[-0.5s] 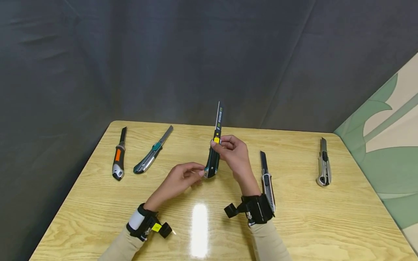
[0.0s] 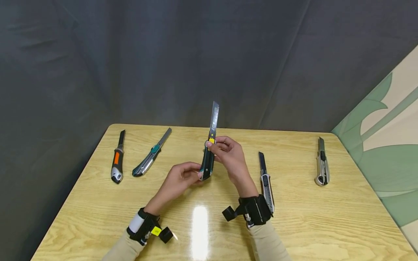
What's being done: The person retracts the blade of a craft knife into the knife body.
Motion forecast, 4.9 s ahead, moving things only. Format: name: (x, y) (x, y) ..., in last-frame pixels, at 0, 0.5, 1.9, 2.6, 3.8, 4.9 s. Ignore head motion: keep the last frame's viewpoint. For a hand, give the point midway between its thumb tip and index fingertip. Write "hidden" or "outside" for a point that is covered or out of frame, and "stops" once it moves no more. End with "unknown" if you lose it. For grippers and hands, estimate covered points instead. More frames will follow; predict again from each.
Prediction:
right hand: (215, 143) (214, 142) (212, 144) (210, 146) (208, 147) (206, 150)

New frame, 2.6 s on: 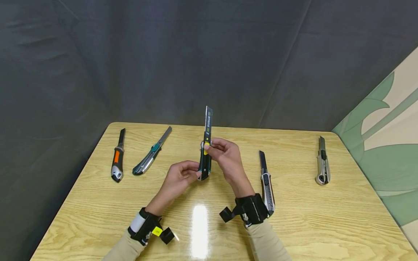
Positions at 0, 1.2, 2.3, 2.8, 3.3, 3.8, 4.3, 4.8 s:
right hand: (211, 145) (208, 145) (207, 149) (206, 151) stops

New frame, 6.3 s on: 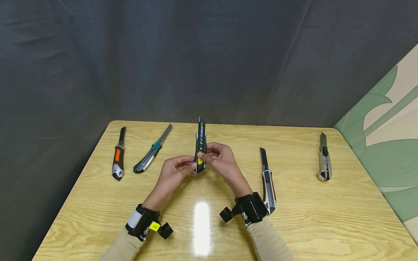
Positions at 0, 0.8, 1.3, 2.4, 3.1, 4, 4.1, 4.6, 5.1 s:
dark green craft knife with yellow slider: (201, 148) (200, 148) (200, 148) (205, 154) (206, 166) (204, 173) (204, 173) stops
left hand: (201, 162) (200, 162) (200, 163) (204, 168) (205, 179) (203, 187) (203, 187) (200, 184) (173, 162)
right hand: (204, 152) (203, 154) (203, 155) (213, 152) (213, 161) (211, 168) (211, 168) (213, 169) (213, 162)

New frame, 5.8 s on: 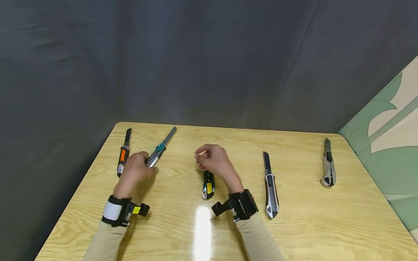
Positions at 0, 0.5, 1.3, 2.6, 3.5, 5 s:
silver craft knife with teal slider: (157, 154) (159, 156) (170, 158) (189, 145) stops
left hand: (158, 163) (161, 171) (168, 170) (186, 162) stops
right hand: (200, 156) (190, 157) (180, 163) (196, 139) stops

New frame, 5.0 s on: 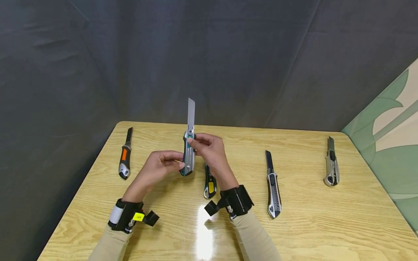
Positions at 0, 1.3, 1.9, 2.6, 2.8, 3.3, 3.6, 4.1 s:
right hand: (194, 139) (193, 141) (191, 142) (192, 141) (191, 142) (192, 145) stops

